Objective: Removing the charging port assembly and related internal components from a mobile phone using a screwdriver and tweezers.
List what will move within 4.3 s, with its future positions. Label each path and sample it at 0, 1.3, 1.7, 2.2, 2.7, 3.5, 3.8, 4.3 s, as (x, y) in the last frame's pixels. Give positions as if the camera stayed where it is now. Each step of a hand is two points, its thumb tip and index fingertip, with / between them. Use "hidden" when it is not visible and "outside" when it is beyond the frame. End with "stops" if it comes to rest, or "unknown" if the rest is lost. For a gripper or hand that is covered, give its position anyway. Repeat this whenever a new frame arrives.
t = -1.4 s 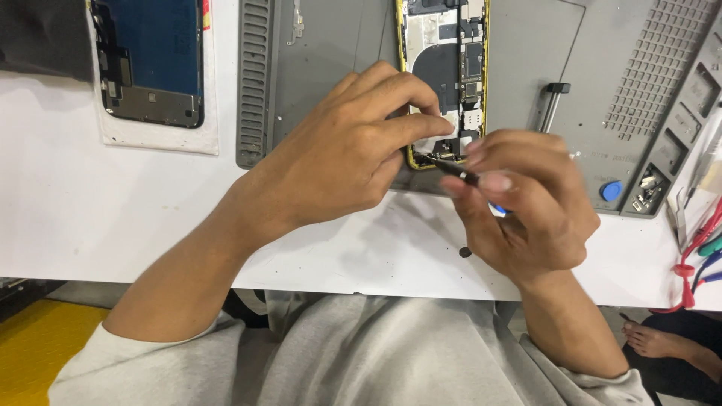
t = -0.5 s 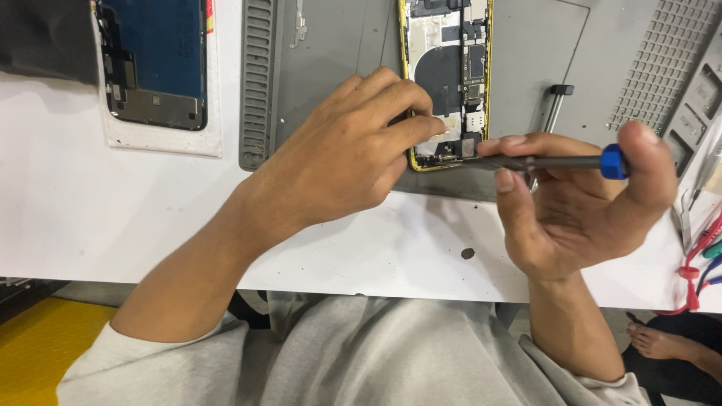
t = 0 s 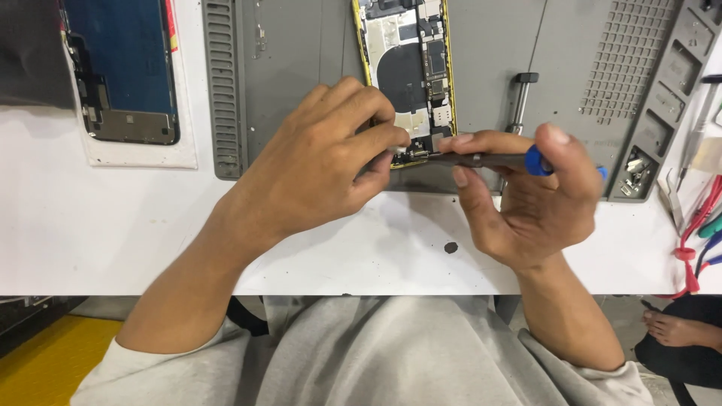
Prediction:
blue-capped screwdriver: (478, 160) (440, 160) (605, 127) outside outside outside outside (500, 159)
left hand: (383, 147)/(401, 140) (361, 138)/(395, 134) (383, 141)/(398, 138) (565, 99)/(558, 117) (589, 98)/(579, 108) (595, 90)/(581, 109) (573, 99)/(581, 100) (383, 135)/(446, 139)
right hand: (463, 168)/(542, 135) (423, 169)/(493, 140) (559, 131)/(650, 100) (692, 100)/outside (667, 104)/outside (692, 111)/outside outside (480, 167)/(597, 138)

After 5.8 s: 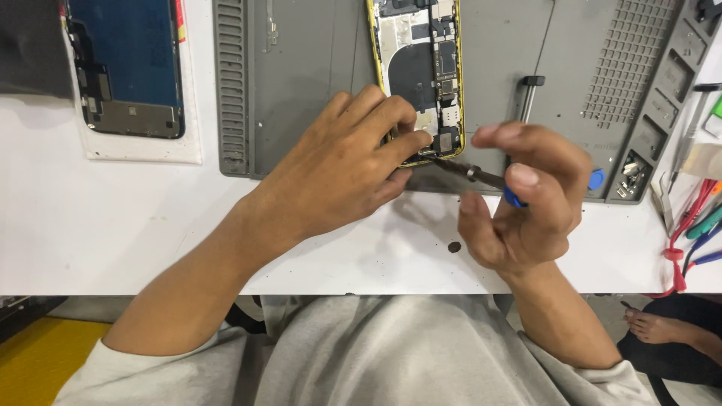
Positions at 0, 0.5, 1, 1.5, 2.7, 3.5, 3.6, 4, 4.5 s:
blue-capped screwdriver: (472, 173) (482, 163) outside outside outside (499, 154) (498, 159) (478, 177) (487, 175)
opened yellow phone: (416, 64) (415, 63) (426, 62) (448, 55) (448, 55) (416, 62) (416, 63) (416, 62) (417, 71)
left hand: (405, 166)/(421, 136) (405, 171)/(419, 136) (451, 145)/(454, 144) (596, 102)/(592, 105) (515, 110)/(561, 108) (400, 149)/(453, 141) (398, 151)/(452, 142) (420, 170)/(444, 141) (419, 164)/(440, 137)
right hand: (476, 187)/(511, 177) (454, 171)/(547, 152) (697, 126)/outside (701, 105)/outside (694, 130)/outside (476, 160)/(560, 141) (471, 162)/(550, 151) (477, 184)/(514, 173) (480, 185)/(539, 175)

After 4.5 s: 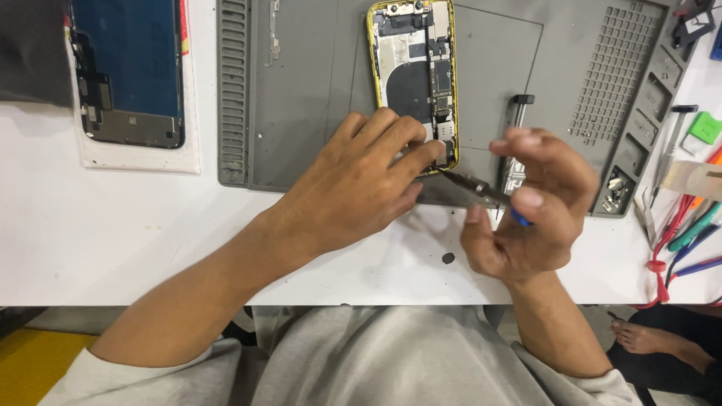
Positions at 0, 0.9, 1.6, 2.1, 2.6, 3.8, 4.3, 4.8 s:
blue-capped screwdriver: (482, 188) (546, 174) outside outside outside outside (710, 176) (522, 175)
opened yellow phone: (413, 86) (415, 82) (433, 82) (433, 82) (433, 82) (433, 82) (433, 82) (419, 78)
left hand: (415, 176)/(436, 150) (421, 172)/(441, 151) (587, 130)/(590, 125) (596, 130)/(584, 130) (591, 122)/(606, 124) (597, 125)/(584, 135) (499, 122)/(546, 121) (396, 160)/(463, 159)
right hand: (475, 197)/(531, 189) (525, 170)/(645, 171) (702, 130)/outside (708, 134)/outside (701, 129)/outside (713, 138)/outside (662, 162)/outside (495, 178)/(587, 173)

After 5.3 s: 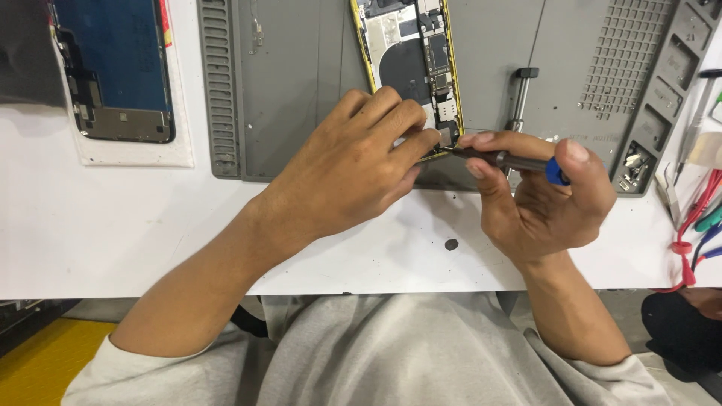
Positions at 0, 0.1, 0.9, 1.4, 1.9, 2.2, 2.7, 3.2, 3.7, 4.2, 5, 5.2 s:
blue-capped screwdriver: (501, 159) (515, 157) (522, 158) (507, 158) (506, 162) (506, 165) (514, 158) (513, 153) (563, 158) outside outside outside
left hand: (416, 158)/(434, 132) (415, 157)/(432, 131) (405, 163)/(453, 131) (405, 157)/(440, 111) (402, 161)/(449, 131) (405, 171)/(456, 133) (406, 161)/(456, 126) (406, 153)/(445, 122) (426, 161)/(452, 120) (599, 93)/(591, 125) (638, 93)/(623, 110) (632, 91)/(618, 113)
right hand: (483, 159)/(566, 153) (497, 153)/(586, 150) (492, 159)/(586, 157) (507, 157)/(561, 147) (509, 173)/(554, 161) (474, 184)/(552, 167) (501, 164)/(575, 151) (494, 155)/(580, 147) (535, 156)/(684, 145) outside (718, 122)/outside outside

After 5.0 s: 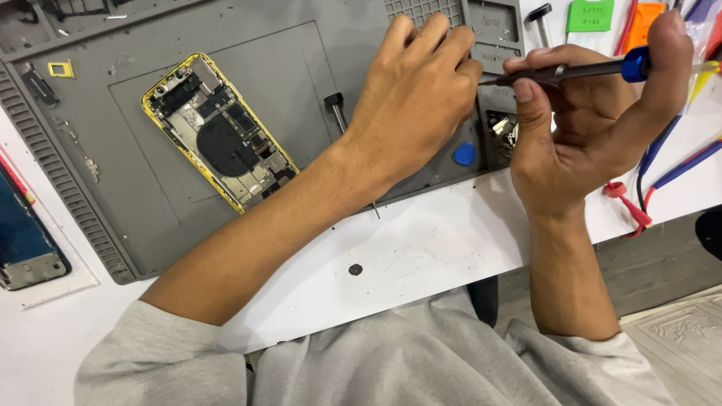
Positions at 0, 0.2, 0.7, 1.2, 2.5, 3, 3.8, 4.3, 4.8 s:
blue-capped screwdriver: (560, 73) (572, 77) (597, 83) (595, 86) (436, 116) (567, 187) (576, 166) (581, 171) (537, 180)
opened yellow phone: (221, 134) (221, 134) (221, 134) (221, 134) (221, 134) (228, 136) (229, 138) (229, 139) (239, 134)
left hand: (454, 68)/(450, 88) (449, 68)/(447, 92) (429, 83)/(425, 95) (440, 92)/(446, 89) (209, 171)/(211, 157) (282, 201)/(258, 192) (273, 208)/(259, 192) (242, 191)/(232, 219) (263, 184)/(242, 203)
right hand: (531, 70)/(663, 39) (541, 75)/(686, 46) (563, 80)/(719, 62) (565, 80)/(721, 65) (433, 117)/(460, 72) (562, 174)/(586, 165) (580, 167)/(595, 159) (584, 164)/(590, 164) (455, 178)/(453, 181)

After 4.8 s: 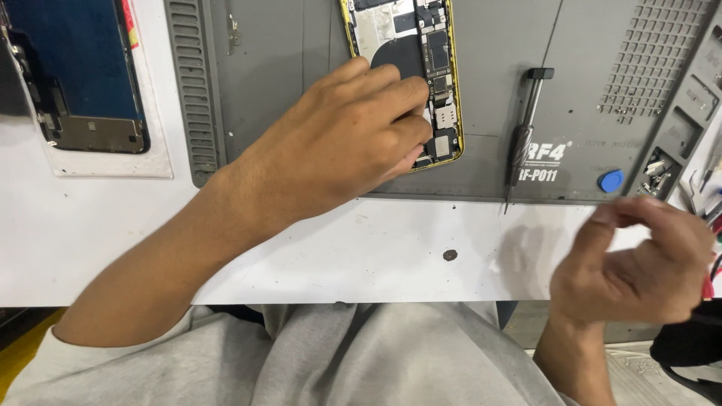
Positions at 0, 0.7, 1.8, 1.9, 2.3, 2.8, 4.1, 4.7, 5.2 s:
opened yellow phone: (402, 63) (404, 67) (402, 66) (402, 66) (402, 67) (401, 69) (400, 61) (405, 43) (406, 46)
left hand: (414, 131)/(389, 144) (421, 133)/(396, 145) (419, 133)/(397, 148) (419, 134)/(397, 148) (419, 133)/(394, 151) (417, 131)/(397, 151) (405, 139)/(458, 117) (464, 168)/(561, 95) (421, 122)/(490, 98)
right hand: (623, 201)/(639, 204) (456, 159)/(473, 138) (454, 160)/(473, 142) (455, 160)/(474, 143) (448, 162)/(472, 143) (448, 162)/(473, 144) (493, 157)/(605, 145) (496, 161)/(559, 155) (517, 141)/(556, 104)

